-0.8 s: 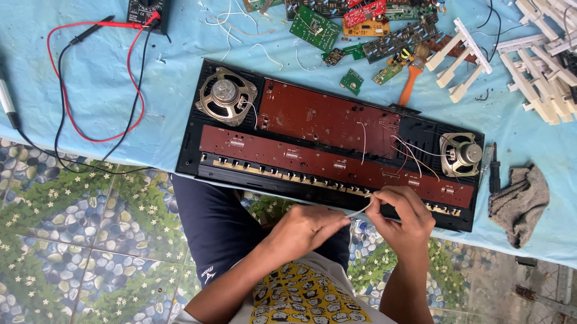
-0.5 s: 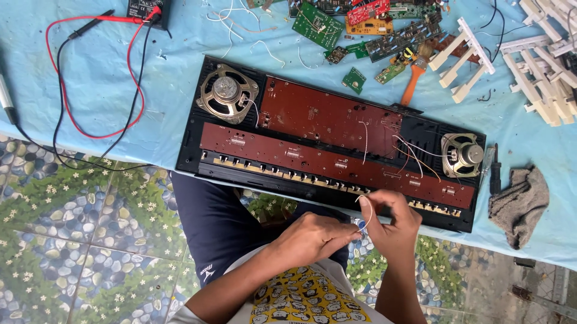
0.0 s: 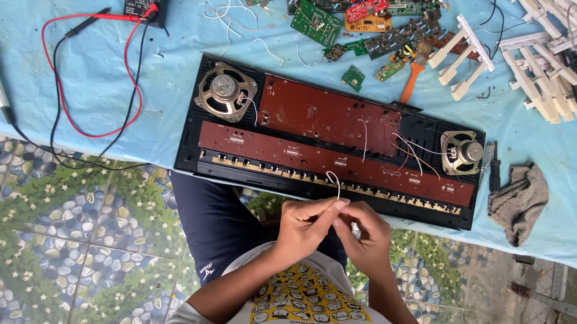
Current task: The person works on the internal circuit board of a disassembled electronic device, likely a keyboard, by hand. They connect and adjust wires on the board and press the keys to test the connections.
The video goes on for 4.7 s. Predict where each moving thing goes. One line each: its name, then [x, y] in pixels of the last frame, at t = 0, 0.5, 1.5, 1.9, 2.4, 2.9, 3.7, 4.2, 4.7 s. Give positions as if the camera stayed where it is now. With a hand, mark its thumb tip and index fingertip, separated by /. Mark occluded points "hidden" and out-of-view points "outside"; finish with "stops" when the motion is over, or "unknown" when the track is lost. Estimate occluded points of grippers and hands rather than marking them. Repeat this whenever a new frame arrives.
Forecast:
short white wire: [337, 181] [360, 179] [390, 140] [389, 138] [405, 144] [404, 152] [399, 198] [406, 166] [402, 164]
left hand: [339, 208]/[344, 200] [339, 197]/[347, 187] [308, 174]/[305, 156] [310, 175]/[311, 157] [352, 177]/[359, 167] [356, 184]/[364, 178] [353, 197]/[361, 195] [313, 164]/[314, 157] [297, 153]/[291, 137]
right hand: [334, 222]/[338, 211] [355, 196]/[353, 193] [377, 161]/[373, 161] [377, 160]/[374, 160] [389, 169]/[387, 169] [390, 181]/[386, 179] [365, 197]/[363, 193] [367, 156]/[366, 155] [363, 155]/[363, 154]

